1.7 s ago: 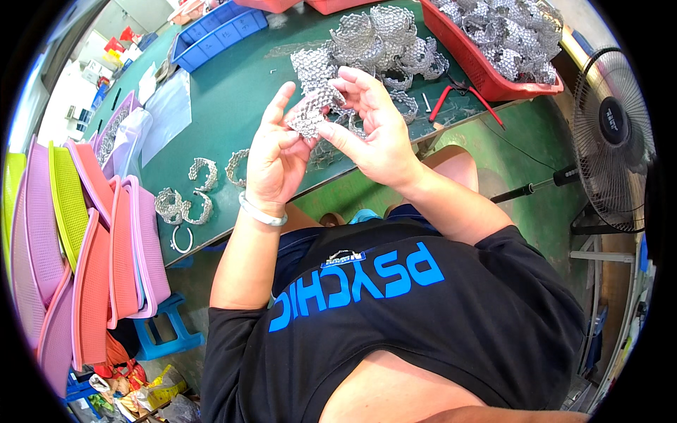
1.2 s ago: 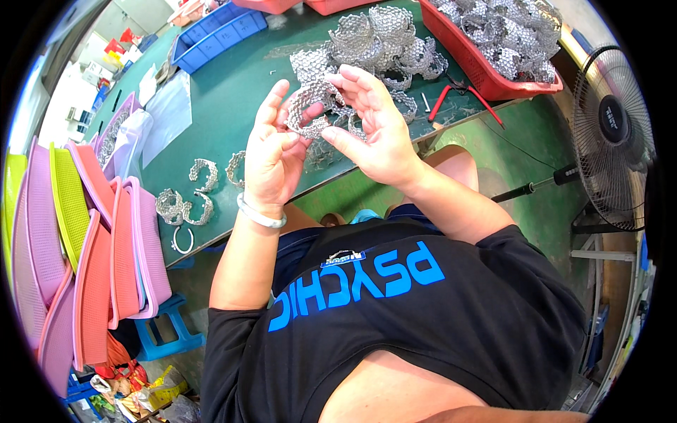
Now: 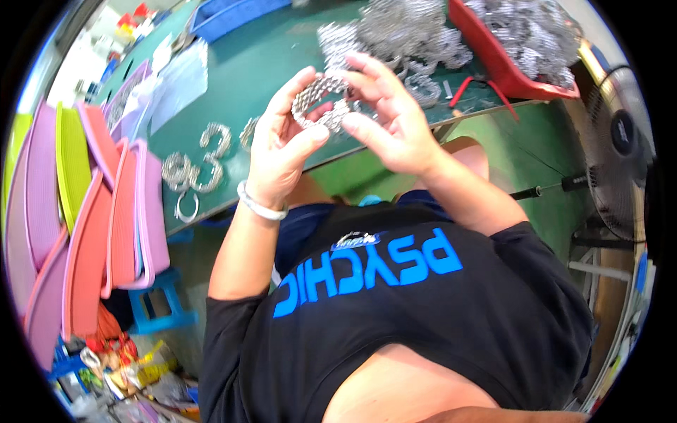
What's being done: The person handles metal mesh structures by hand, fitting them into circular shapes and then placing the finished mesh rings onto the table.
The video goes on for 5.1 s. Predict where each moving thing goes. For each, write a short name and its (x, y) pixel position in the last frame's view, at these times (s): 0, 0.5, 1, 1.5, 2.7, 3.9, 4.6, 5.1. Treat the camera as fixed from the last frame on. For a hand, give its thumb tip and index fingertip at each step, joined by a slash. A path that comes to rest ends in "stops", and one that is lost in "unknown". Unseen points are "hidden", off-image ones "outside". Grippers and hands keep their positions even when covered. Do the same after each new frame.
wide silver mesh cuff: (322, 104) (246, 247) hidden hidden hidden hidden hidden hidden
white woven sack: hidden (261, 251) (272, 237) (279, 239) (264, 280) (248, 279) (239, 268) (239, 268)
left hand: (321, 130)/(307, 73) (246, 248)/(238, 235) (276, 245)/(260, 247) (292, 245)/(300, 249) (305, 267)/(285, 279) (291, 276)/(286, 283) (262, 288)/(261, 290) (281, 216)/(277, 197)
right hand: (344, 124)/(352, 58) (377, 139)/(362, 101) (376, 142)/(365, 109) (367, 173)/(352, 145) (361, 190)/(349, 171) (379, 187)/(367, 171) (414, 183)/(402, 158) unknown

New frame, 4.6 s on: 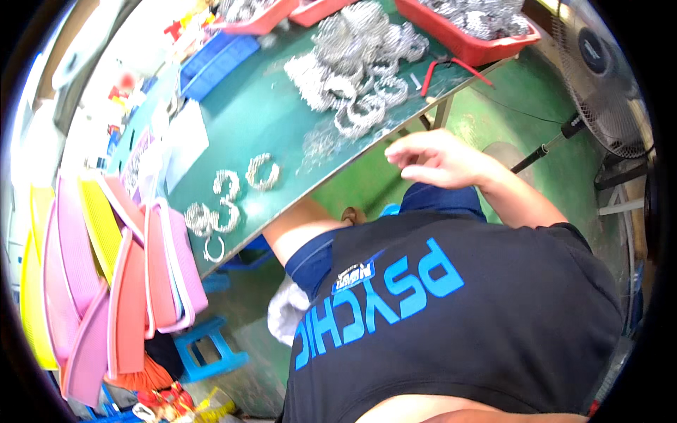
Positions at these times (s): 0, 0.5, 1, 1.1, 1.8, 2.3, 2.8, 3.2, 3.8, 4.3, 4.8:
silver mesh cuff: (262, 172) (262, 172) (262, 172) (262, 172) (262, 172) (262, 172) (262, 172) (262, 172) (278, 183) (194, 142) (131, 113)
left hand: (303, 315)/(303, 316) (301, 236)/(294, 219) (328, 171)/(312, 146) (327, 174)/(306, 146) (336, 166)/(317, 142) (352, 157)/(333, 135) (351, 183)/(331, 155) (334, 170)/(316, 142) (286, 193)/(265, 195) (198, 158)/(218, 161) (126, 140)/(146, 130)

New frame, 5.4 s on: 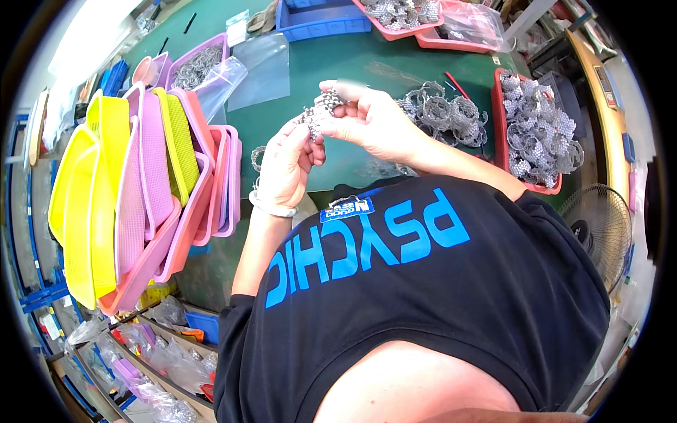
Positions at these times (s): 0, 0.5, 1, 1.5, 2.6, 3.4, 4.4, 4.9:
silver mesh cuff: (320, 111) (336, 113) (335, 119) (335, 118) (344, 116) (352, 116) (338, 119) (346, 118)
left hand: (301, 125)/(316, 120) (314, 125)/(329, 123) (312, 129)/(329, 130) (311, 127)/(320, 129) (335, 137)/(327, 110) (344, 135)/(339, 121) (355, 131)/(312, 115) (357, 138)/(326, 111)
right hand: (324, 127)/(318, 91) (337, 127)/(332, 90) (339, 141)/(333, 99) (343, 137)/(339, 88) (358, 140)/(351, 80) (364, 125)/(356, 88) (365, 128)/(354, 90) (357, 129)/(348, 89)

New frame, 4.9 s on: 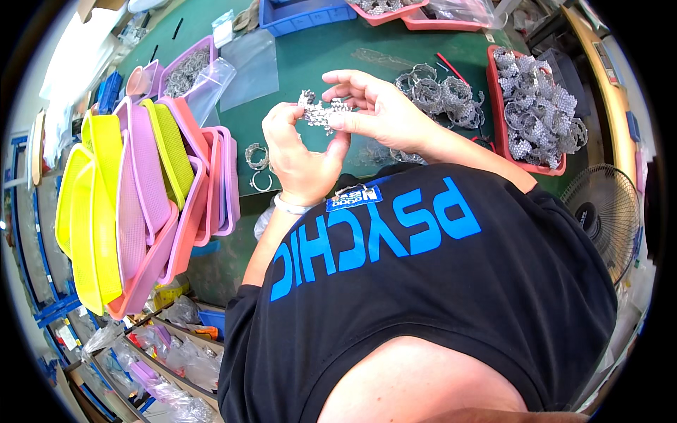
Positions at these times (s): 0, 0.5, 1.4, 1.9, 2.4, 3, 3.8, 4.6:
silver mesh cuff: (323, 111) (324, 101) (326, 108) (326, 111) (325, 108) (329, 107) (332, 96) (313, 100)
left hand: (338, 130)/(300, 106) (345, 133)/(292, 91) (346, 133)/(282, 81) (347, 135)/(284, 81) (341, 131)/(290, 85) (343, 132)/(300, 88) (331, 128)/(323, 104) (283, 104)/(300, 99)
right hand: (335, 121)/(325, 81) (342, 118)/(324, 75) (347, 138)/(330, 58) (346, 136)/(329, 63) (343, 135)/(326, 68) (343, 128)/(328, 70) (345, 124)/(337, 58) (339, 106)/(320, 80)

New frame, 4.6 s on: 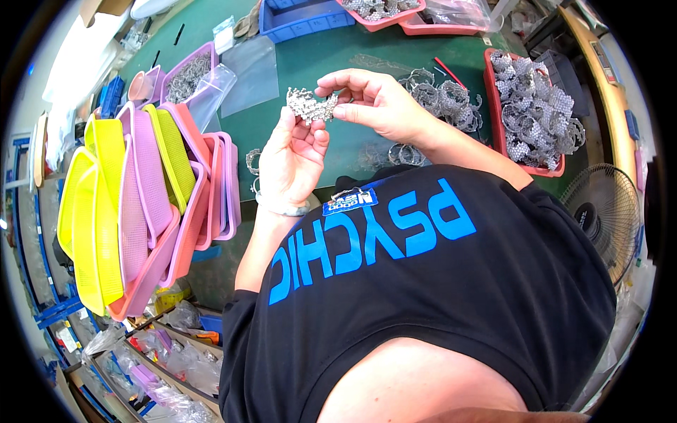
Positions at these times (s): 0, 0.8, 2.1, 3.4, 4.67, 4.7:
silver mesh cuff: (311, 106) (306, 113) (308, 121) (343, 126) (359, 124) (359, 124)
silver mesh cuff: hidden hidden hidden (290, 148) (278, 141) (276, 138)
left hand: (282, 110)/(298, 105) (274, 121)/(301, 115) (277, 131)/(308, 109) (321, 140)/(336, 138) (291, 180)/(284, 178) (289, 179)/(282, 177)
right hand: (336, 112)/(318, 86) (328, 118)/(309, 81) (332, 122)/(308, 66) (357, 133)/(332, 103) (301, 148)/(289, 119) (299, 147)/(289, 115)

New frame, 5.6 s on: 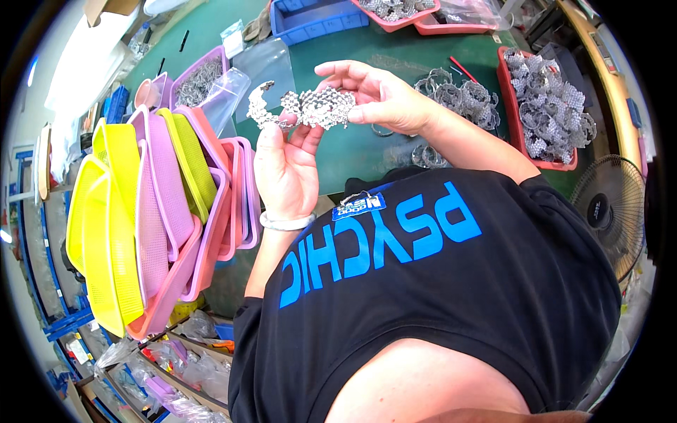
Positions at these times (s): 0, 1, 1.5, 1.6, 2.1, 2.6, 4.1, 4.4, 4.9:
silver mesh cuff: (326, 108) (333, 103) (317, 127) (315, 131) (306, 136) (295, 139) (327, 122) (334, 121) (350, 94)
silver mesh cuff: (269, 107) (290, 105) (296, 90) (295, 85) (307, 63) (310, 62) (348, 55) (353, 48) (327, 36)
left hand: (264, 128)/(279, 116) (292, 107)/(309, 95) (291, 98)/(317, 81) (291, 96)/(316, 79) (302, 73)/(327, 59) (304, 67)/(328, 53) (333, 53)/(368, 55) (340, 48)/(374, 47) (331, 44)/(357, 40)
right hand: (350, 120)/(317, 72) (334, 126)/(324, 49) (328, 142)/(316, 61) (330, 146)/(314, 76) (328, 151)/(322, 135) (336, 154)/(319, 149) (336, 143)/(334, 83) (339, 141)/(340, 98) (352, 115)/(350, 50)

